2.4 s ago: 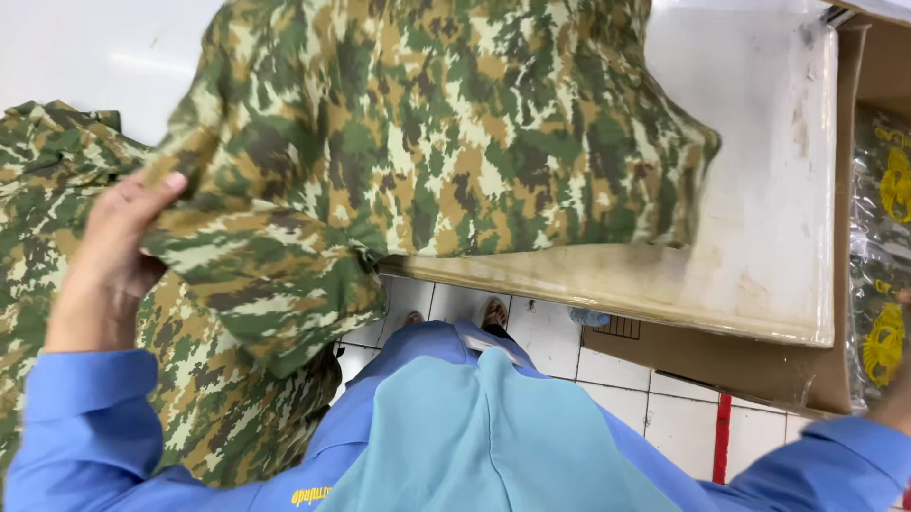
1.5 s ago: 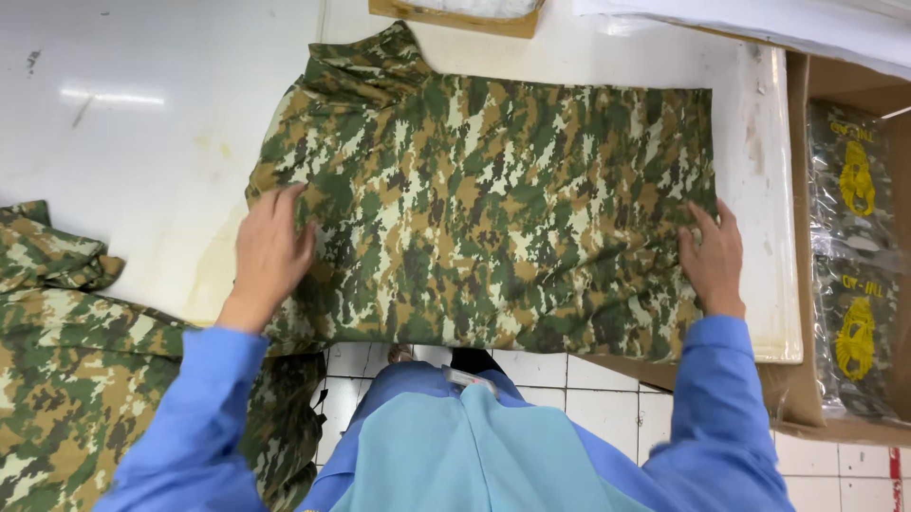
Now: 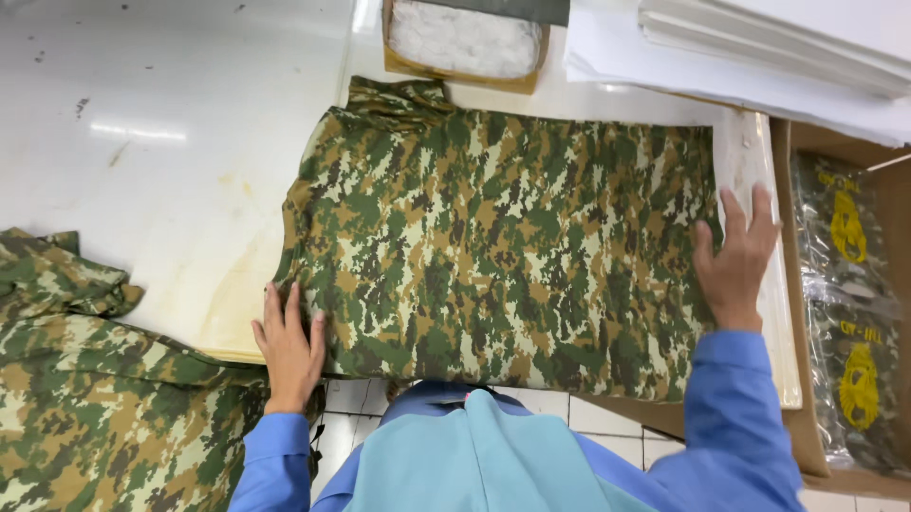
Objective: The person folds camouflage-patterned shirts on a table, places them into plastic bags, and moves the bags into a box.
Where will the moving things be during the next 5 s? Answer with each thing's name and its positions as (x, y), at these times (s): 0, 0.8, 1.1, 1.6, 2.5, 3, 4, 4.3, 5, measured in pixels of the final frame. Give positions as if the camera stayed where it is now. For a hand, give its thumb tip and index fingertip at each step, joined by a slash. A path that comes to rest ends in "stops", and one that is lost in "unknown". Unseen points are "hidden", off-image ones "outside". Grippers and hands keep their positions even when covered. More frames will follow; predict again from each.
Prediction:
white cardboard insert sheet: (826, 21) outside outside outside outside outside (251, 293) (254, 294) (275, 288)
left hand: (320, 319)/(298, 290) (268, 318)/(244, 304) (278, 313)/(252, 301) (186, 340)/(174, 321) (117, 376)/(120, 346) (88, 384)/(94, 350) (99, 385)/(90, 364) (86, 388)/(69, 370) (104, 383)/(82, 362)
right hand: (706, 229)/(726, 196) outside outside outside outside (393, 55)/(387, 37) (184, 252)/(179, 230) (200, 249)/(194, 227) (212, 248)/(199, 225)

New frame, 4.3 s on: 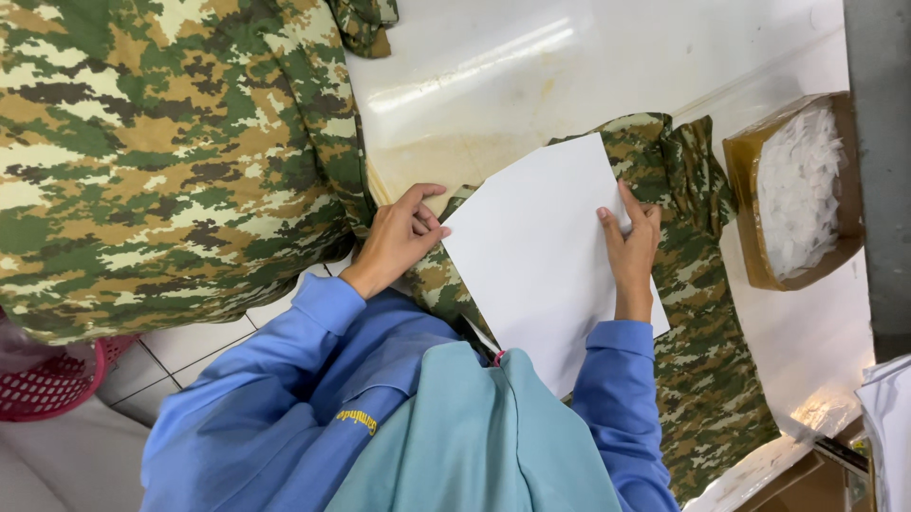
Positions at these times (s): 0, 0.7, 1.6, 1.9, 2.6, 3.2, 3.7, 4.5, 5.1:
camouflage T-shirt: (676, 292) (676, 292) (612, 455) (607, 511) (708, 450) (694, 446) (678, 425) (694, 425) (706, 425)
white cardboard insert sheet: (549, 256) (554, 261) (563, 315) (573, 316) (673, 341) stops
left hand: (448, 241)/(443, 200) (453, 244)/(453, 202) (452, 430)/(443, 399) (406, 481)/(387, 454) (629, 379)/(619, 340) (660, 403)/(687, 394) (664, 421)/(671, 419) (667, 410)/(673, 411) (669, 421)/(688, 422)
right hand: (607, 218)/(624, 194) (607, 221)/(626, 195) (603, 472)/(603, 433) (609, 482)/(615, 443) (675, 478)/(693, 469) (659, 441)/(682, 431) outside outside outside

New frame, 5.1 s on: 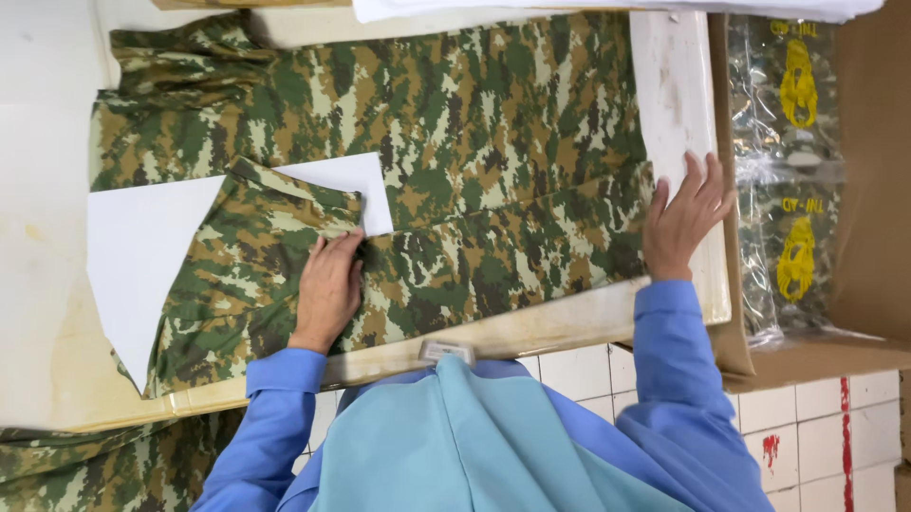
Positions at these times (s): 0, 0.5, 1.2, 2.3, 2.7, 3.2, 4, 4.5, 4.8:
camouflage T-shirt: (399, 192) (396, 196) (390, 223) (416, 253) (415, 249) (356, 289) (267, 315) (244, 312) (241, 308)
left hand: (361, 268)/(361, 240) (181, 107)/(158, 81) (128, 252)/(141, 239) (466, 213)/(479, 170) (477, 198)/(471, 154) (286, 358)/(288, 329) (189, 331)/(162, 324) (93, 252)/(78, 234) (71, 218)/(109, 209)
right hand: (661, 186)/(689, 160) (639, 99)/(640, 70) (663, 116)/(658, 114) (467, 214)/(464, 172) (628, 170)/(640, 137) (510, 208)/(519, 162) (206, 338)/(208, 320) (187, 349)/(203, 344) (177, 351)/(193, 345)

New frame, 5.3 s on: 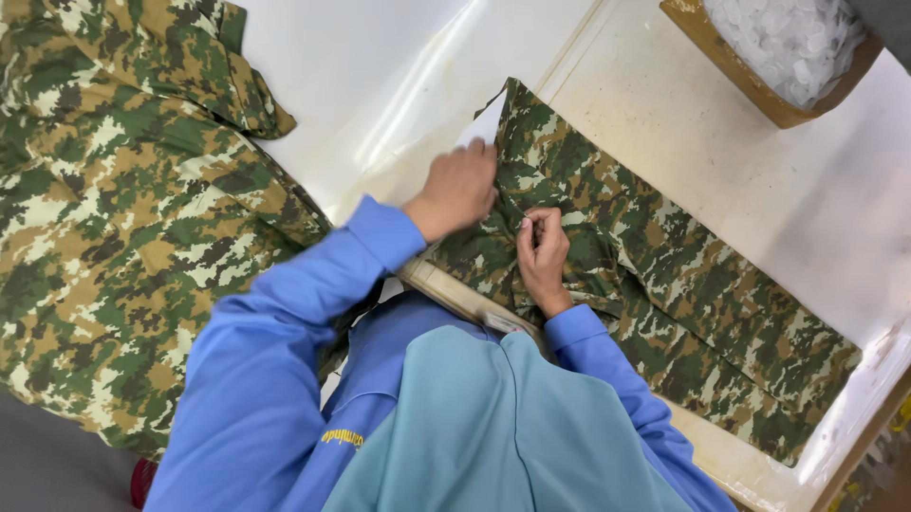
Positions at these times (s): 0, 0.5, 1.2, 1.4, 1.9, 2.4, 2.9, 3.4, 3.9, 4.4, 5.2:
camouflage T-shirt: (626, 270) (625, 282) (624, 277) (626, 272) (656, 277) (668, 262) (644, 236) (615, 258) (610, 278) (603, 274) (605, 269)
small clear plastic clip: hidden hidden hidden hidden hidden hidden hidden (642, 110) (485, 191) (473, 183) (485, 186)
left hand: (490, 200)/(487, 174) (503, 198)/(499, 201) (487, 206)/(477, 209) (487, 196)/(485, 201) (487, 192)/(481, 195) (482, 194)/(480, 198) (495, 192)/(472, 208) (493, 201)/(492, 194) (492, 203)/(494, 193) (493, 205)/(487, 200) (487, 205)/(475, 171)
right hand: (530, 229)/(530, 229) (518, 226)/(516, 219) (500, 214)/(497, 198) (499, 214)/(497, 198) (489, 223)/(484, 207) (581, 309)/(569, 311) (757, 71)/(761, 58) (648, 116)/(636, 103) (501, 195)/(498, 195) (479, 178)/(481, 184) (505, 174)/(491, 183)

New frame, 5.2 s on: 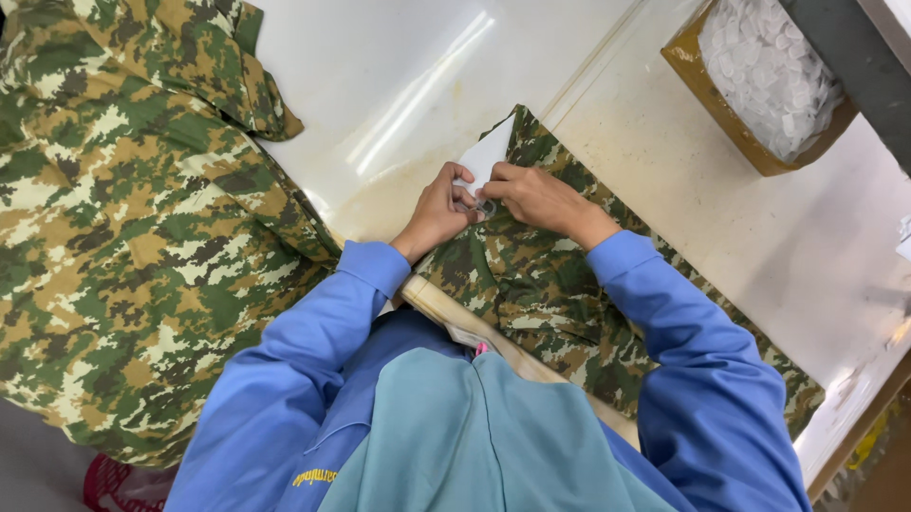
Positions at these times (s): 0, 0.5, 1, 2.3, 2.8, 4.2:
camouflage T-shirt: (591, 299) (628, 304) (573, 283) (562, 283) (612, 277) (662, 283)
white cardboard insert sheet: (487, 152) (487, 152) (487, 152) (487, 152) (487, 152) (621, 387)
left hand: (481, 225)/(472, 191) (467, 214)/(463, 189) (722, 354)/(765, 344) (721, 479)/(718, 477) (630, 379)/(621, 336) (582, 343)/(578, 345)
right hand: (501, 198)/(487, 205) (486, 212)/(482, 208) (769, 440)/(795, 456) (788, 417)/(772, 388) (758, 216)/(767, 195) (687, 405)/(686, 424)

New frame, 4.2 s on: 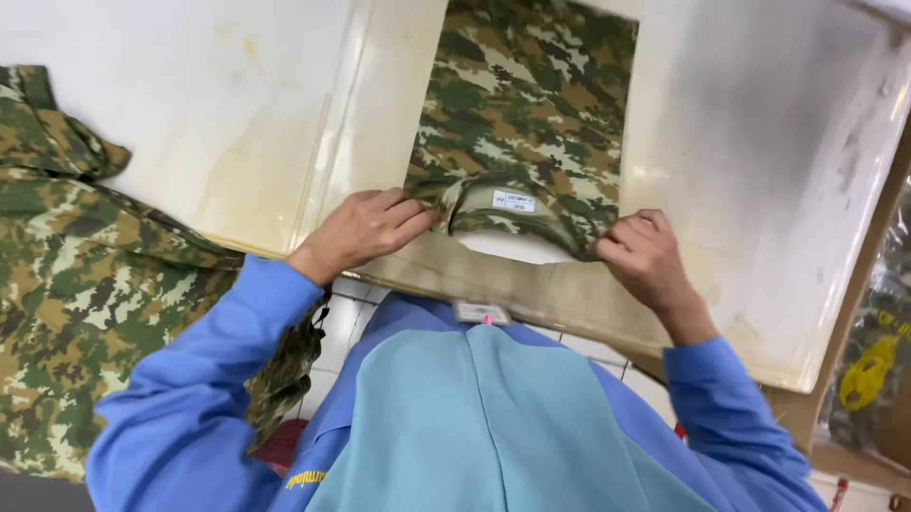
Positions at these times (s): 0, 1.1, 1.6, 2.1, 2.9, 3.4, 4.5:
camouflage T-shirt: (524, 128) (516, 173) stops
white cardboard insert sheet: (512, 249) hidden hidden hidden hidden (495, 302) (495, 302)
clear plastic bag with yellow print: hidden hidden outside outside outside (621, 161) (567, 195)
left hand: (427, 218)/(425, 223) (399, 172)/(393, 131) (378, 129)/(353, 95) (379, 129)/(355, 96) outside (363, 287)/(330, 249) (525, 211)/(517, 207)
right hand: (605, 240)/(611, 260) outside outside outside outside (892, 84)/(865, 108) (550, 220)/(547, 211)

